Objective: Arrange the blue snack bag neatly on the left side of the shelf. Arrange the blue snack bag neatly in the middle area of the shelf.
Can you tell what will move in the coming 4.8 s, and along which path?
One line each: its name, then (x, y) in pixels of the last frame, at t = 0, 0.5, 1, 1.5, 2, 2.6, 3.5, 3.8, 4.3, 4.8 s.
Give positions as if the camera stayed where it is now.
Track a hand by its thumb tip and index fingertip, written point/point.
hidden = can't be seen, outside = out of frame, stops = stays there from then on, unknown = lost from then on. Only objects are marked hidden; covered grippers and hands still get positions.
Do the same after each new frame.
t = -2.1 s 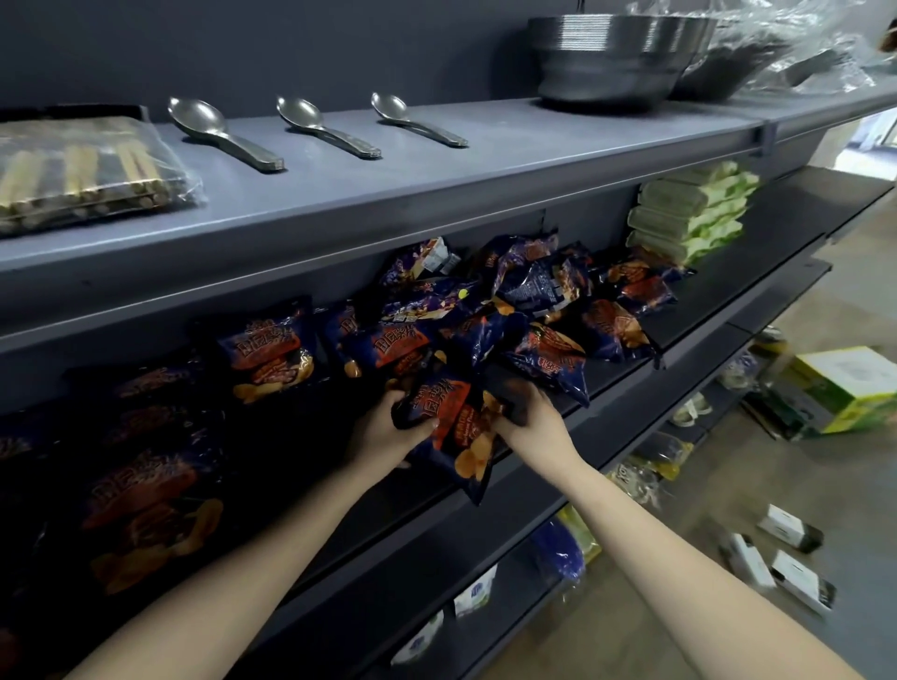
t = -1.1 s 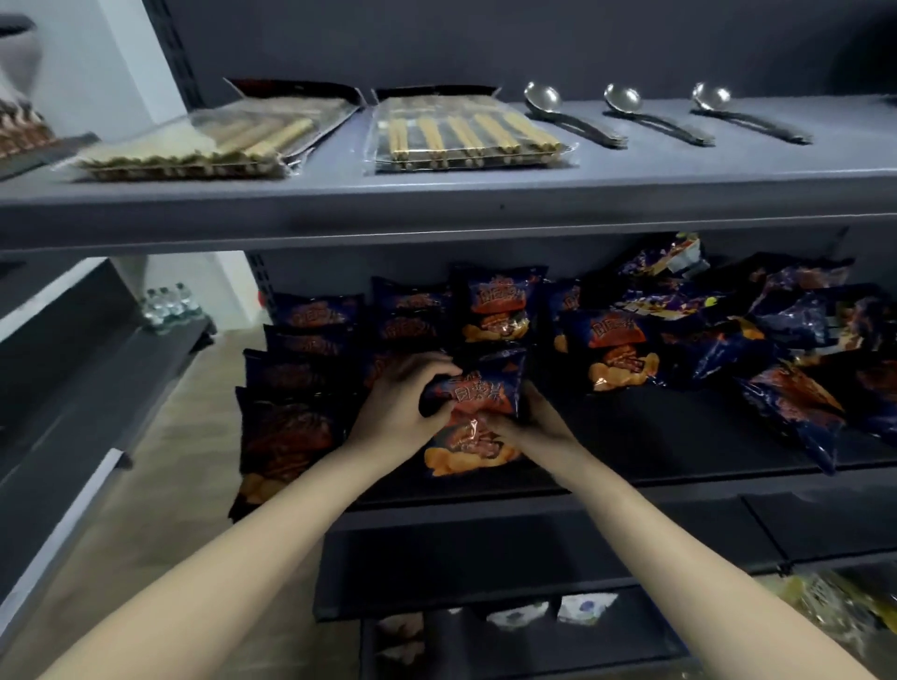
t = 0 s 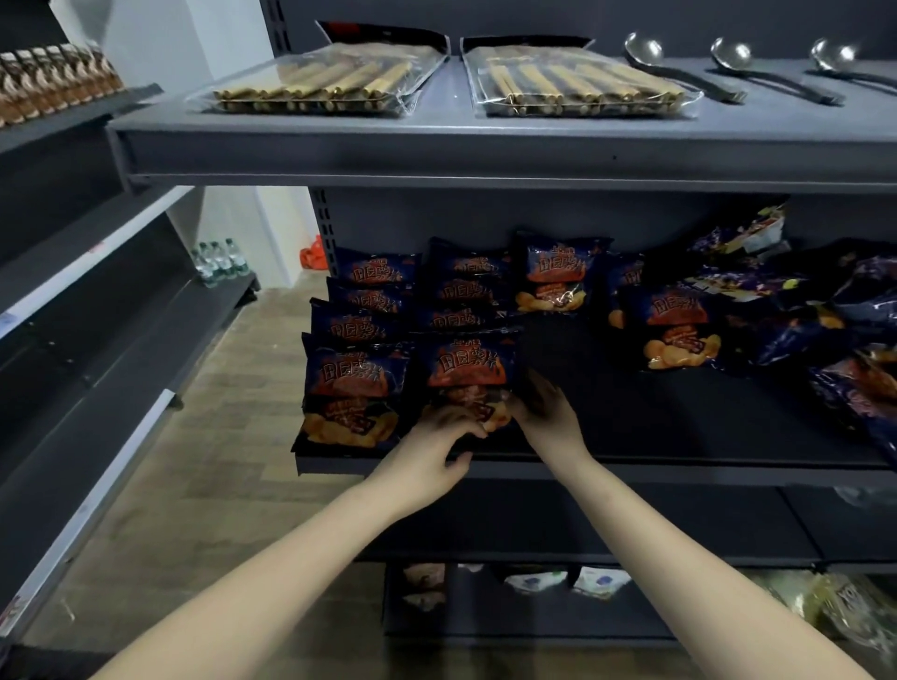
blue snack bag: (743, 286) (743, 286) (743, 286) (743, 286) (736, 279) (750, 289) (724, 395) (722, 380) (694, 383) (655, 368)
left hand: (469, 449)/(484, 431) (503, 494)/(525, 484) (595, 508)/(628, 499) (688, 438)/(695, 423) (676, 403)/(683, 386) (655, 402)/(665, 384) (724, 433)/(717, 353) (673, 419)/(706, 348) (663, 381)/(660, 343) (632, 371)/(617, 331)
right hand: (497, 387)/(518, 364) (566, 434)/(578, 411) (697, 445)/(707, 424) (783, 367)/(787, 343) (734, 305)/(757, 237) (771, 317)/(753, 292) (731, 373)/(734, 356) (736, 354)/(725, 343) (729, 368)/(708, 356) (661, 375)/(653, 344)

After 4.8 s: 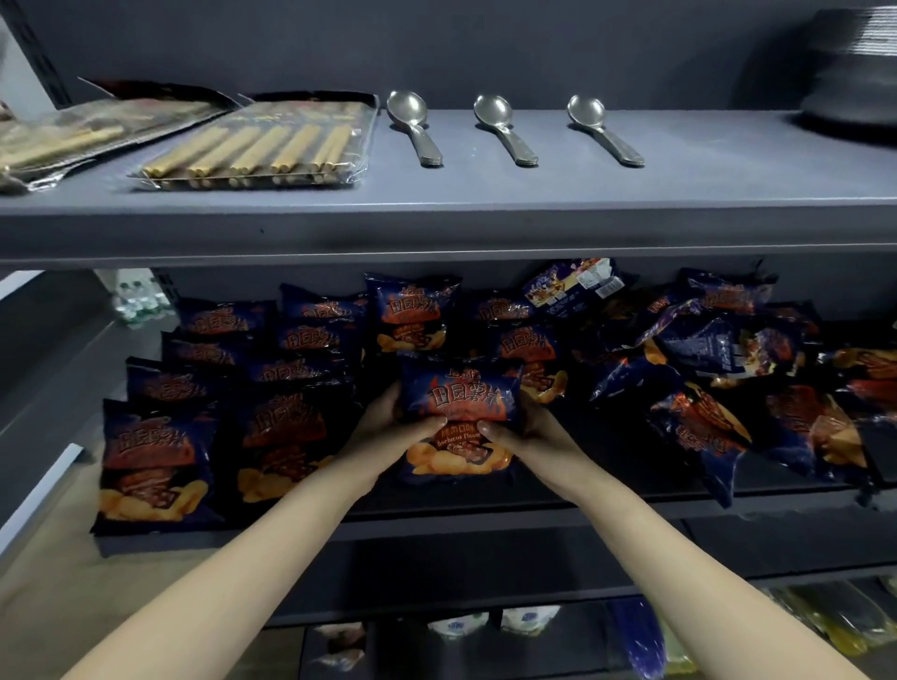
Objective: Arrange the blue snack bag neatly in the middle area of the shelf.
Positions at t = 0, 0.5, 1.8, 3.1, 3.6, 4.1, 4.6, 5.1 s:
blue snack bag: (457, 418) (435, 365) (408, 350) (406, 337) stops
blue snack bag: (527, 359) (527, 359) (527, 359) (509, 379) (521, 423) (520, 399) (442, 382) (403, 384)
left hand: (447, 420)/(436, 377) (430, 431)/(421, 381) (448, 449)/(442, 413) (480, 388)/(469, 355) (486, 432)/(480, 390) (479, 483)/(488, 445) (483, 537)/(464, 469) (473, 538)/(464, 470)
right hand: (473, 423)/(480, 387) (463, 367)/(472, 346) (446, 365)/(463, 334) (542, 394)/(566, 359) (532, 424)/(534, 395) (531, 407)/(544, 379) (466, 391)/(470, 361) (426, 388)/(445, 358)

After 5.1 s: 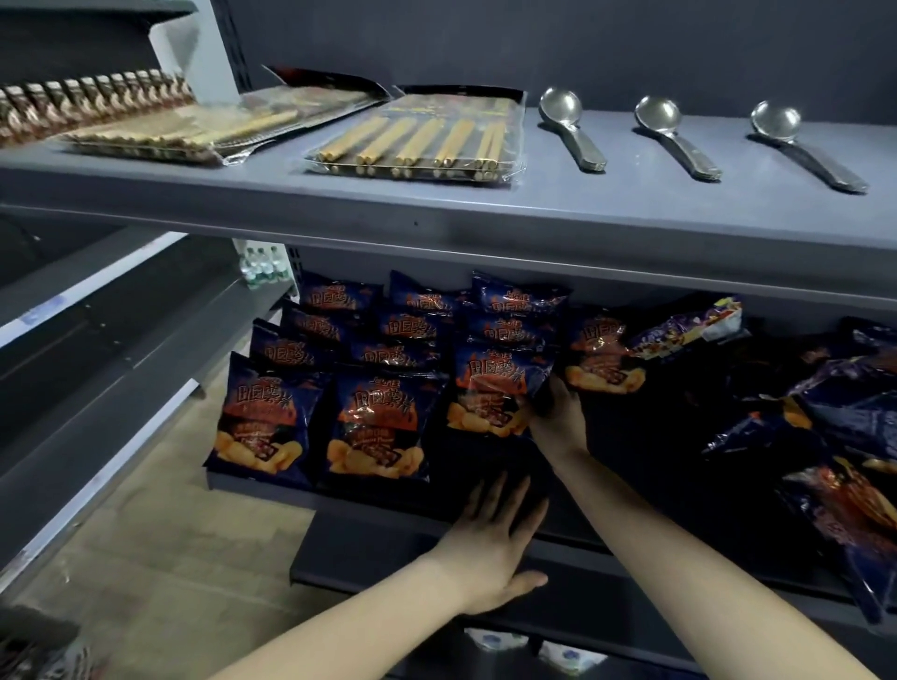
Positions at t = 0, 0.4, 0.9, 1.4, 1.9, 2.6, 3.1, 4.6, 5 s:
blue snack bag: (848, 516) (848, 516) (848, 516) (865, 518) (856, 523) (868, 506) (771, 529) (531, 400) (502, 435)
left hand: (543, 567)/(544, 493) (552, 551)/(546, 486) (699, 461)/(689, 409) (808, 549)/(875, 489) (793, 517)/(875, 498) (815, 510)/(843, 485) (719, 524)/(716, 474) (476, 418)/(459, 359) (488, 529)/(511, 485)
right hand: (515, 398)/(539, 370) (535, 400)/(564, 376) (752, 416)/(768, 392) (862, 532)/(887, 500) (878, 544)/(892, 517) outside (791, 534)/(787, 510) (550, 407)/(555, 385) (526, 444)/(521, 432)

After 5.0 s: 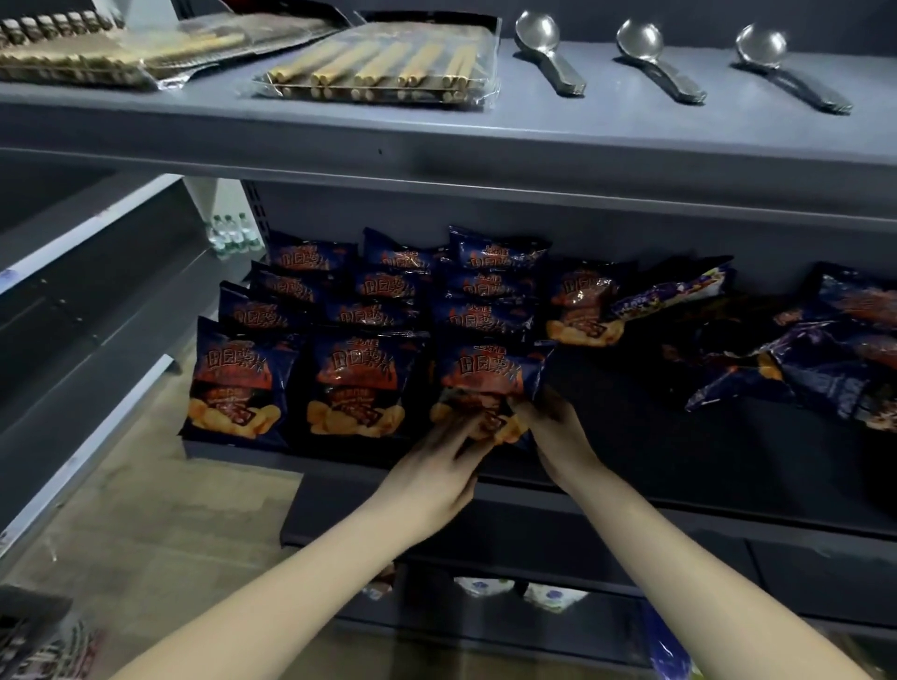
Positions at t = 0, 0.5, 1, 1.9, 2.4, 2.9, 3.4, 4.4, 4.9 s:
blue snack bag: hidden hidden hidden (769, 290) (644, 353) (633, 347) (594, 408) (671, 369) (651, 327)
blue snack bag: (732, 379) (732, 379) (732, 379) (722, 398) (723, 386) (723, 374) (724, 362) stops
left hand: (472, 480)/(493, 437) (466, 471)/(481, 443) (627, 414)/(644, 376) (748, 284)/(729, 269) (617, 338)/(586, 318) (547, 323)/(539, 317) (550, 287)/(589, 328) (607, 306)/(585, 272) (607, 349)/(599, 328)
right hand: (507, 398)/(502, 386) (492, 392)/(504, 373) (696, 395)/(712, 374) (717, 420)/(704, 383) (726, 331)/(689, 313) (644, 377)/(655, 338) (643, 420)/(631, 415) (707, 352)/(729, 340) (663, 382)/(679, 358)

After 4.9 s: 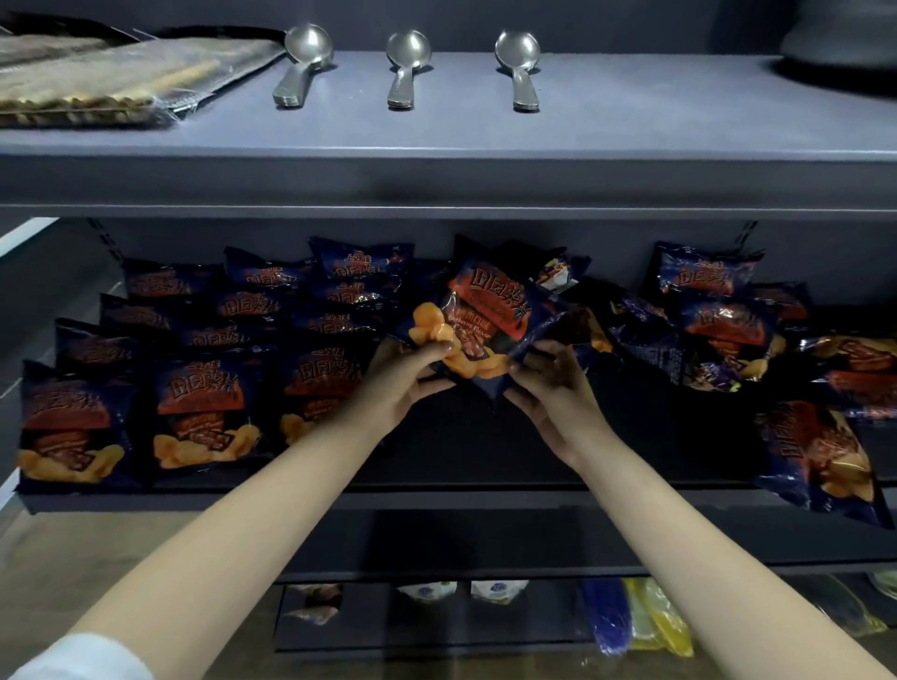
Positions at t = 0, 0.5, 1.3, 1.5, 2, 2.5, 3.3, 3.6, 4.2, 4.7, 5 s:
blue snack bag: (479, 320) (481, 352) (441, 322) (440, 324) (450, 313) stops
blue snack bag: (566, 344) (566, 344) (566, 344) (566, 344) (566, 344) (569, 368) (562, 375) (566, 378) (514, 439) (465, 367) (445, 362)
left hand: (451, 345)/(446, 325) (453, 415)/(441, 387) (487, 422)/(494, 393) (488, 424)/(494, 398) (491, 419)/(492, 387) (555, 429)/(541, 362) (566, 422)/(558, 351) (555, 425)/(566, 356) (456, 463)/(510, 454) (459, 436)/(470, 387) (462, 442)/(464, 383)
right hand: (504, 370)/(519, 346) (473, 374)/(496, 345) (454, 343)/(469, 313) (458, 348)/(476, 312) (508, 318)/(532, 268) (568, 395)/(580, 347) (544, 413)/(568, 359) (549, 410)/(567, 362) (522, 409)/(524, 388) (489, 371)/(498, 346) (477, 373)/(480, 335)

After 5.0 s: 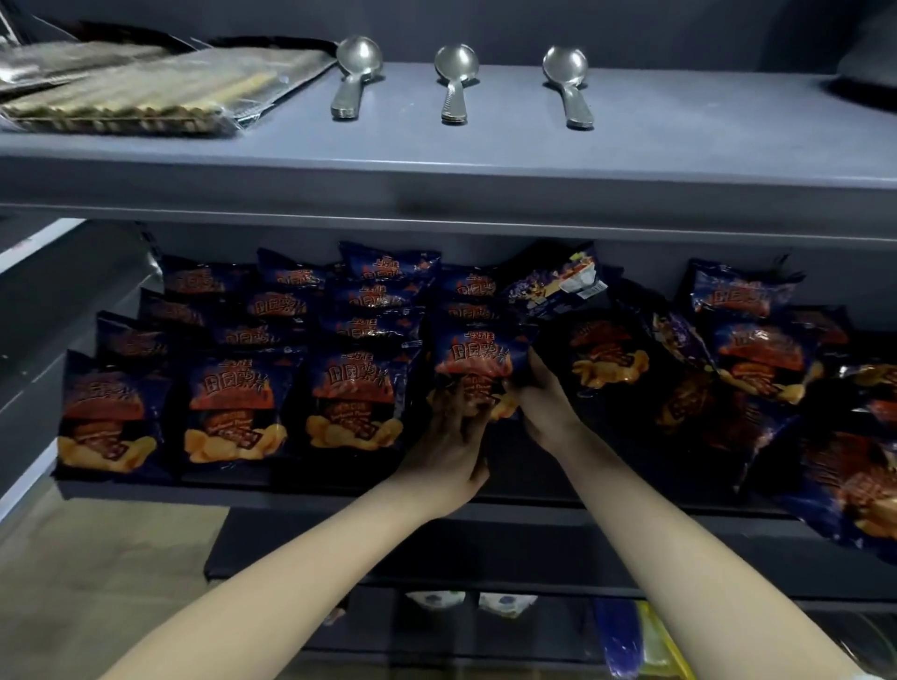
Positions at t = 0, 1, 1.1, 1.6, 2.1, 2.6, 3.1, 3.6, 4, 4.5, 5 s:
blue snack bag: (556, 280) (552, 298) (557, 301) (629, 297) (630, 531) (604, 409) (515, 405) (480, 408) stops
left hand: (485, 454)/(489, 394) (517, 400)/(527, 358) (521, 393)/(531, 351) (515, 335)/(529, 322) (627, 457)/(618, 471) (559, 386)/(563, 378) (490, 412)/(483, 391) (460, 454)/(458, 388) (474, 484)/(483, 427) (494, 449)/(462, 382) (493, 444)/(459, 379)
right hand: (501, 384)/(506, 346) (577, 296)/(584, 297) (580, 299)/(593, 291) (669, 321)/(675, 307) (681, 487)/(711, 478) (622, 473)/(600, 427) (543, 437)/(542, 400) (504, 437)/(528, 421) (497, 438)/(522, 397) (492, 426)/(499, 368) (486, 421)/(498, 367)

